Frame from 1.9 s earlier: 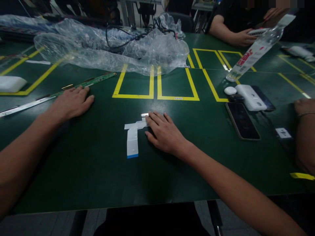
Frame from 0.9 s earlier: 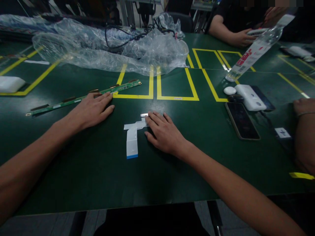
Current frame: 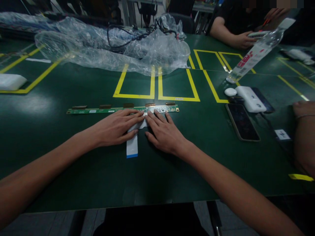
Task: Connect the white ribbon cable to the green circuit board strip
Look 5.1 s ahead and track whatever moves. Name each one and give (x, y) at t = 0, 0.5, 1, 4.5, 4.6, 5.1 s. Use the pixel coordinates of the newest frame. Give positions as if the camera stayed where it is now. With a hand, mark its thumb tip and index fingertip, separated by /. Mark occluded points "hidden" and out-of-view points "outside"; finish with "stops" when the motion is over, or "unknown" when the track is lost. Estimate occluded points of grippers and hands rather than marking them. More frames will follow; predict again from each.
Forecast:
green circuit board strip: (123, 110) (59, 99) hidden outside outside (87, 93)
white ribbon cable with blue end: (133, 135) (96, 99) hidden (126, 132) stops
left hand: (137, 130)/(145, 117) (95, 96)/(91, 90) unknown

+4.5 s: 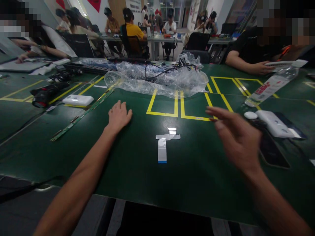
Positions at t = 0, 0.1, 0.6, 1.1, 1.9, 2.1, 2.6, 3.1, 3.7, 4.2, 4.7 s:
green circuit board strip: (88, 110) (88, 110) (139, 113) (161, 125) (163, 125) (162, 126) (154, 123) (92, 114) (92, 116) (92, 116) (94, 115)
white ribbon cable with blue end: (163, 143) (163, 143) (163, 143) (163, 144) (168, 146) (166, 146) (163, 140) (112, 111) (166, 147) stops
left hand: (132, 110)/(126, 104) (123, 104)/(118, 105) (149, 123)/(147, 114) (167, 142)/(171, 130) (168, 141)/(173, 131) (169, 140)/(174, 131) (164, 133)/(167, 125) (114, 109)/(115, 112) (168, 139)/(172, 130) (122, 108)/(113, 103) (120, 108)/(111, 106)

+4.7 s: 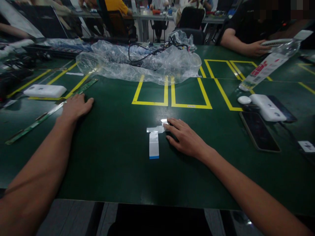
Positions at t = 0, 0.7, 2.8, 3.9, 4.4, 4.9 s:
green circuit board strip: (59, 107) (144, 117) (56, 106) (56, 106) (58, 108) (142, 113)
white ribbon cable with blue end: (155, 138) (148, 142) (110, 104) (154, 138) stops
left hand: (97, 97)/(89, 96) (161, 140)/(165, 123) (110, 102)/(112, 95) (96, 97)/(89, 95) (97, 97)/(89, 95) (157, 133)/(161, 118)

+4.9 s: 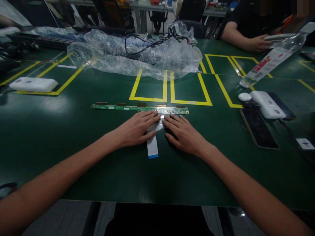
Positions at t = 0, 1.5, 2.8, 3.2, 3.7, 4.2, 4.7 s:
green circuit board strip: (140, 109) (46, 101) (40, 102) (43, 101) (87, 96) (150, 110) (149, 111)
white ribbon cable with blue end: (153, 138) (78, 97) (150, 139) (151, 136) (151, 136) (152, 139) (150, 139)
left hand: (156, 130)/(160, 115) (80, 92)/(85, 99) (154, 128)/(160, 117) (88, 91)/(80, 91) (118, 98)/(112, 92) (160, 135)/(165, 118) (159, 133)/(163, 120)

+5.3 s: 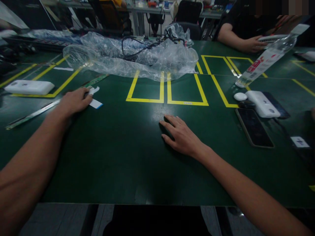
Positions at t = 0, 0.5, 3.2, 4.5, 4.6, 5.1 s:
green circuit board strip: (98, 104) (70, 98) (44, 103) (44, 103) (42, 102) (40, 105)
white ribbon cable with blue end: (119, 116) (100, 101) (90, 98) (150, 135) stops

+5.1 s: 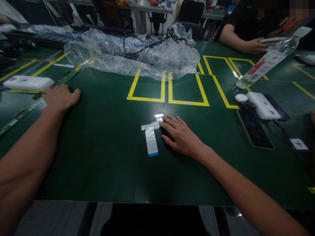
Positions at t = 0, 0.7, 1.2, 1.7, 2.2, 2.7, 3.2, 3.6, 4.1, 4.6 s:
green circuit board strip: (40, 100) (116, 98) (138, 111) (138, 112) (139, 111) (138, 111) (137, 111) (128, 107) (39, 95) (10, 97)
white ribbon cable with blue end: (151, 134) (151, 134) (150, 136) (147, 138) (146, 137) (146, 135) (148, 135) (144, 128) (72, 94) (143, 130)
left hand: (86, 91)/(66, 91) (137, 110)/(137, 100) (157, 131)/(162, 118) (156, 131)/(161, 118) (155, 131)/(161, 120) (152, 128)/(160, 121) (150, 129)/(160, 121) (145, 119)/(152, 113) (74, 88)/(77, 95) (145, 120)/(151, 112)
right hand: (163, 137)/(158, 123) (163, 136)/(158, 122) (161, 137)/(158, 122) (160, 136)/(157, 120) (164, 134)/(158, 122) (164, 134)/(158, 121) (164, 132)/(157, 120) (167, 127)/(162, 116) (166, 130)/(161, 120) (160, 127)/(157, 113)

